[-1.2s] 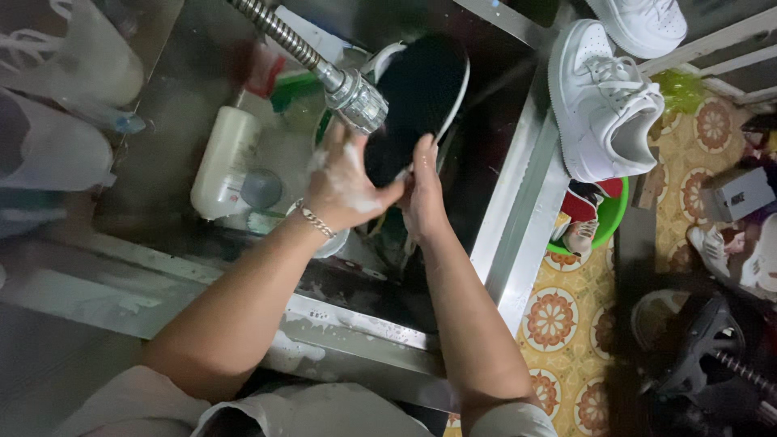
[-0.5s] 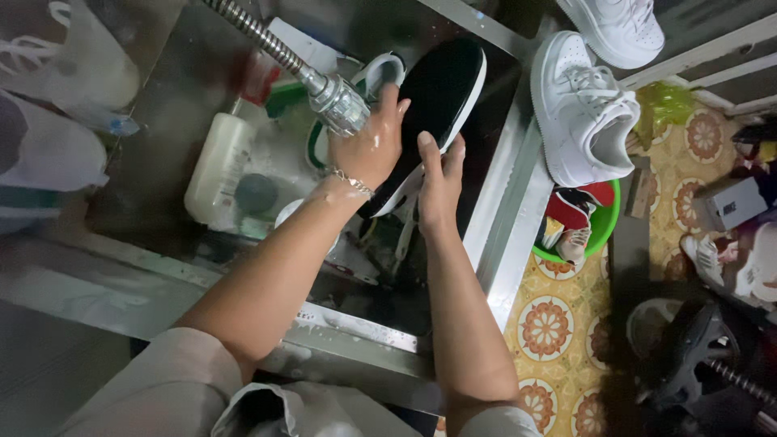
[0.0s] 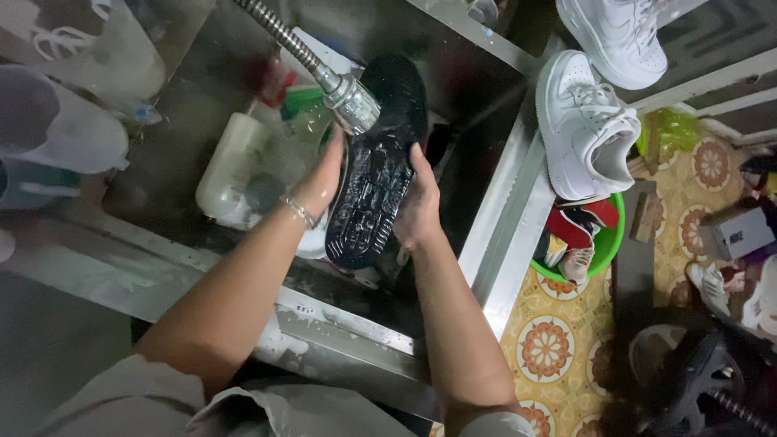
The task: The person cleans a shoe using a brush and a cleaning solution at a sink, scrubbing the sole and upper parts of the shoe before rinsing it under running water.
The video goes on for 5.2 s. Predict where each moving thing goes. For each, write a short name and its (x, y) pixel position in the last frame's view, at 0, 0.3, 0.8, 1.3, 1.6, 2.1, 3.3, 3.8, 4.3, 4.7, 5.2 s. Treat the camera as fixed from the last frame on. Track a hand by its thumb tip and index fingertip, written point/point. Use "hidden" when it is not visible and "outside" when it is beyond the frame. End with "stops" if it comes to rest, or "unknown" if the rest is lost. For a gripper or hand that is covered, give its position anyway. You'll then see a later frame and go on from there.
green and white sneaker with black sole: (378, 164) (374, 174) (414, 169) (410, 159) (410, 155) (410, 153) (347, 132) (411, 122) (425, 119) (436, 123) (394, 204)
left hand: (336, 130)/(345, 154) (345, 161)/(358, 156) (379, 157)/(398, 146) (379, 156)/(388, 136) (382, 146)/(394, 132) (394, 154)/(387, 133) (329, 116)/(330, 112) (379, 149)/(365, 114) (410, 143)/(375, 165) (403, 145)/(384, 162) (350, 215)/(367, 176)
right hand: (413, 130)/(383, 134) (408, 158)/(381, 151) (453, 154)/(439, 144) (465, 147)/(429, 132) (467, 137)/(412, 124) (468, 141)/(418, 118) (425, 182)/(431, 194) (403, 147)/(399, 135) (416, 124)/(408, 130) (413, 144)/(429, 135) (448, 253)/(443, 210)

